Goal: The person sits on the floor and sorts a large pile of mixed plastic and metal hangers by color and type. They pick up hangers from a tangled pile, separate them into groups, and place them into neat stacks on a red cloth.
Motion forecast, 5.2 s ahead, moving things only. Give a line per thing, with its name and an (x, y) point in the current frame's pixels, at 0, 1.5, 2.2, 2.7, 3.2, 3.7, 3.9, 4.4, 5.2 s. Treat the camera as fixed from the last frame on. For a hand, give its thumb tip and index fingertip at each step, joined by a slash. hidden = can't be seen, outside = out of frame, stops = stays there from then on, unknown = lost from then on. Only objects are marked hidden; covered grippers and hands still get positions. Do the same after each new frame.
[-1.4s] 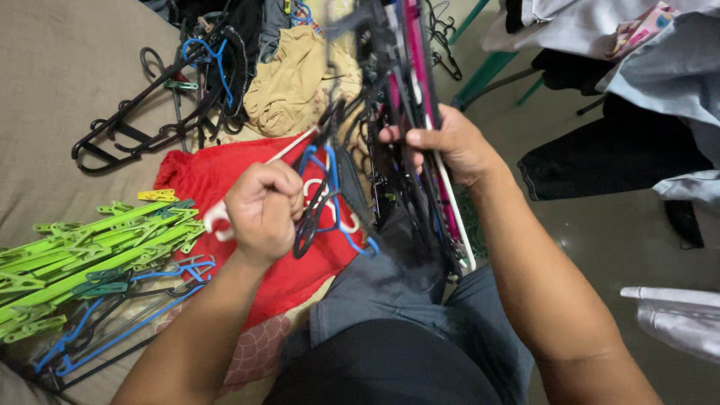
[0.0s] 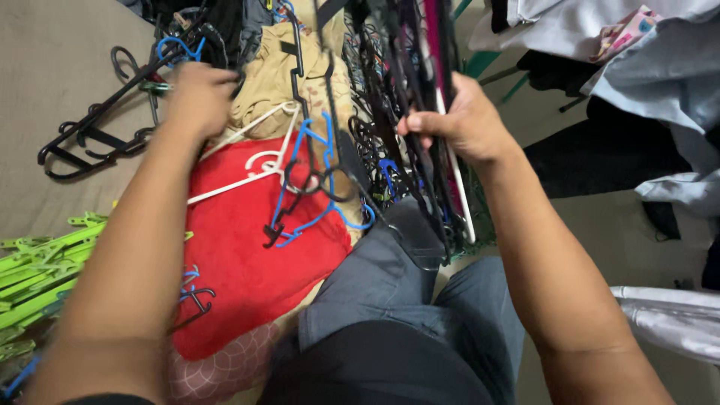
bundle of black, white and pink hangers: (425, 124) (465, 133) (463, 116) (465, 114) (449, 116) (451, 118) (445, 123) stops
white plastic hanger: (248, 158) (248, 158) (248, 158) (248, 158) (248, 158) (248, 158) (248, 158) (238, 152) (200, 70)
broken black hanger: (328, 141) (330, 113) (269, 111) (271, 93) (324, 114) (264, 186) (271, 204) (281, 214) (281, 214)
thin black hanger: (299, 124) (299, 124) (299, 124) (299, 124) (299, 124) (299, 124) (299, 124) (247, 104) (109, 52)
left hand: (227, 84)/(235, 75) (296, 98)/(297, 96) (271, 87)/(283, 112) (287, 94)/(302, 92) (309, 91)/(335, 100) (257, 183)/(253, 206) (256, 206)/(247, 210) (227, 151)/(208, 128) (158, 80)/(149, 37)
right hand: (409, 119)/(411, 94) (477, 96)/(472, 89) (471, 84)/(467, 71) (469, 88)/(468, 79) (452, 93)/(453, 81) (459, 84)/(457, 74) (445, 88)/(445, 80) stops

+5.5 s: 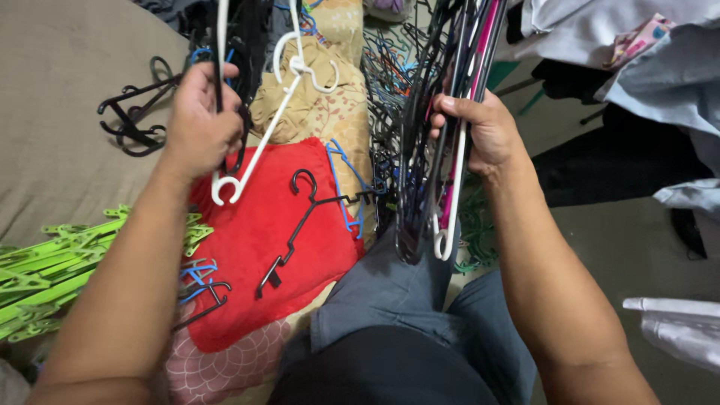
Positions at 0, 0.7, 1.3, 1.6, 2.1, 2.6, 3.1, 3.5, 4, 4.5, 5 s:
bundle of black, white and pink hangers: (450, 124) (510, 96) (452, 109) (440, 119) (459, 121) (459, 114) (447, 115) (452, 120) (462, 103) (455, 110) (457, 133)
white plastic hanger: (264, 96) (335, 104) (232, 84) (350, 74) (431, 119) (432, 104) (416, 108) (412, 101) (421, 90) (435, 79) (442, 115)
thin black hanger: (225, 79) (322, 143) (364, 170) hidden hidden hidden hidden hidden hidden hidden hidden
thick black hanger: (141, 110) (141, 110) (141, 110) (141, 110) (141, 110) (199, 103) (227, 122) (284, 96) (375, 91) (412, 114) hidden
left hand: (240, 115)/(231, 73) (280, 171)/(272, 127) (203, 76)/(217, 90) (362, 112)/(359, 112) (320, 87)/(308, 68) (198, 110)/(198, 96) (219, 115)/(222, 102) (306, 110)/(288, 59) (432, 147)/(437, 107) (444, 159)/(437, 114) (296, 122)/(288, 122)
right hand: (446, 100)/(448, 88) (477, 77)/(493, 61) (423, 107)/(433, 93) (424, 102)/(426, 95) (453, 109)/(449, 98) (456, 109)/(449, 93) (445, 113)/(439, 97) (447, 122)/(448, 92) (443, 135)/(447, 110) (447, 126)/(450, 104) (464, 118)/(461, 110)

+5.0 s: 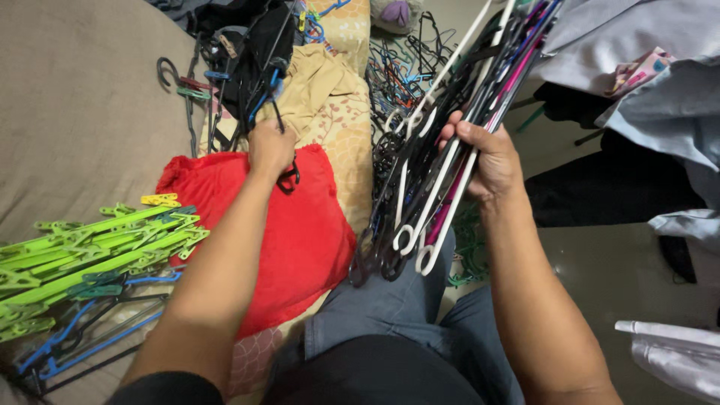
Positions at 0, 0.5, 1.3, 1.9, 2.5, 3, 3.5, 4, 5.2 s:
bundle of black, white and pink hangers: (452, 141) (443, 142) (446, 145) (442, 145) (427, 139) (417, 139) (389, 151) (412, 152) (447, 121)
black notched hanger: (270, 124) (325, 120) (260, 97) (223, 116) (381, 127) (368, 121) (296, 139) hidden hidden
lime green folding clip hanger: (90, 261) (90, 261) (90, 261) (90, 261) (90, 261) (90, 261) (90, 261) (90, 261) (165, 63)
blue plastic hanger: (268, 96) (337, 61) (303, 72) (301, 121) stops
black shorts: (261, 62) (287, 56) (286, 61) (267, 86) stops
left hand: (292, 125)/(284, 125) (337, 161)/(331, 156) (259, 161)/(264, 135) (241, 144)/(237, 146) (401, 198)/(400, 165) (415, 220)/(390, 185) (396, 213)/(387, 201) (241, 217)/(235, 188) (171, 31)/outside
right hand: (460, 126)/(457, 117) (450, 130)/(446, 121) (451, 131)/(447, 122) (446, 137)/(444, 128) (423, 150)/(416, 141) (392, 158)/(396, 146) (375, 177)/(365, 158) (414, 126)/(417, 125) (453, 87)/(450, 82)

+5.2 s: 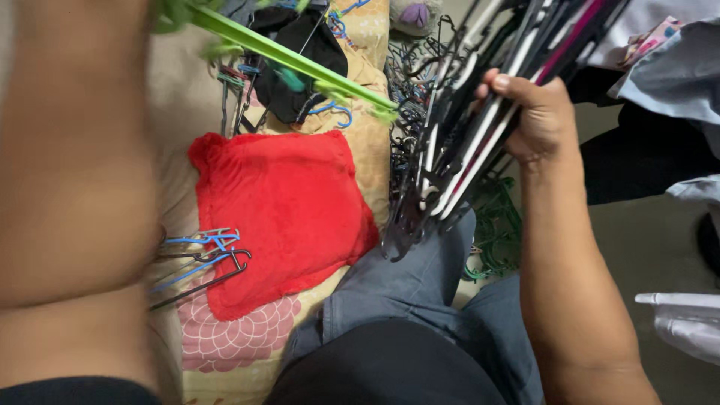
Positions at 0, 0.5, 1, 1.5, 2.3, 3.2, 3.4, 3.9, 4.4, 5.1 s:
bundle of black, white and pink hangers: (489, 113) (484, 113) (379, 91) (322, 86) (304, 102) (378, 89) (320, 93) (151, 86) (271, 188) (256, 198)
lime green folding clip hanger: (248, 39) (284, 157) (250, 162) (250, 162) (358, 164) (572, 204) (576, 236) (490, 228) stops
left hand: (247, 18)/outside (309, 162)/(262, 131) (365, 135)/(367, 116) (362, 128)/(354, 107) (275, 90)/(264, 73) (315, 91)/(301, 72) (279, 95)/(264, 80) (192, 128)/(160, 96) (295, 226)/(288, 203) (194, 210)/(186, 203)
right hand: (498, 79)/(494, 75) (493, 97)/(490, 93) (387, 80)/(389, 78) (339, 87)/(331, 57) (312, 202)/(305, 190) (561, 230)/(596, 223) (568, 241)/(601, 237) (454, 157)/(460, 146) (330, 186)/(323, 183) (297, 181)/(312, 169)

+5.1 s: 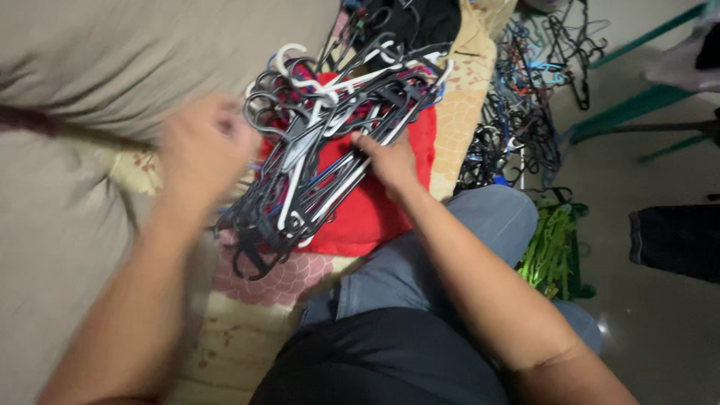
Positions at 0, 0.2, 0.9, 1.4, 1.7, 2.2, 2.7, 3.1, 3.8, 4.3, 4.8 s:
bundle of black, white and pink hangers: (332, 152) (328, 151) (336, 146) (333, 144) (327, 136) (272, 166) (283, 194) stops
bunch of blue, gray and black hangers: (231, 214) (227, 172) (117, 142) (300, 140) (300, 158) (248, 177) (233, 154) (221, 111) (382, 75) (378, 92) outside
left hand: (248, 137)/(241, 127) (237, 185)/(216, 146) (115, 169)/(81, 168) (283, 144)/(260, 123) (297, 147)/(264, 125) (247, 186)/(206, 159) (226, 153)/(196, 137) (213, 123)/(189, 107) (369, 85)/(354, 91) (368, 107)/(350, 117) outside
right hand: (357, 137)/(375, 129) (356, 131)/(360, 129) (359, 132)/(365, 127) (350, 130)/(358, 125) (344, 136)/(350, 132) (287, 163)/(287, 160) (333, 160)/(328, 166) (354, 160)/(348, 170) (409, 157)/(403, 150) (399, 108)/(385, 109) (440, 101)/(437, 96)

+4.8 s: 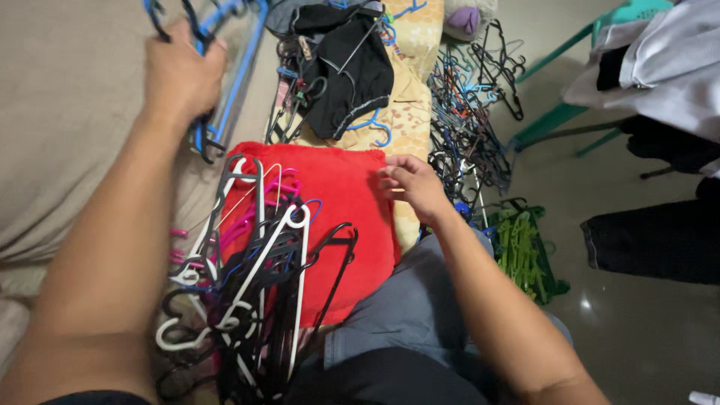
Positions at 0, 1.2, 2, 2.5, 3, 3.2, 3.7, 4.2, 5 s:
bunch of blue, gray and black hangers: (219, 62) (242, 65) (347, 104) (347, 104) (347, 104) hidden hidden hidden hidden
blue plastic hanger: (374, 127) (434, 116) (548, 171) (536, 163) (463, 119) (446, 130) (401, 162) stops
black shorts: (351, 77) (398, 52) (539, 99) (523, 91) (446, 31) (344, 91) (320, 115) stops
gray hangers with clothespins: (292, 84) (353, 81) (461, 127) (449, 126) (364, 82) (331, 136) (410, 113) (580, 127) hidden
gray shorts on teal hanger: (298, 17) (298, 17) (328, 18) (286, 21) outside (268, 33) (217, 64) (283, 89) (354, 115)
left hand: (218, 41)/(192, 39) (241, 77)/(237, 86) (362, 77)/(353, 71) (325, 50)/(316, 45) outside outside (157, 31)/(167, 17) (256, 66)/(264, 55) (334, 93)/(327, 101)
right hand: (390, 170)/(387, 165) (370, 125)/(363, 120) (482, 157)/(463, 140) (459, 162)/(453, 150) (383, 134)/(375, 113) (351, 161)/(338, 139) (416, 121)/(421, 115) (594, 134)/(610, 126) (440, 155)/(438, 113)

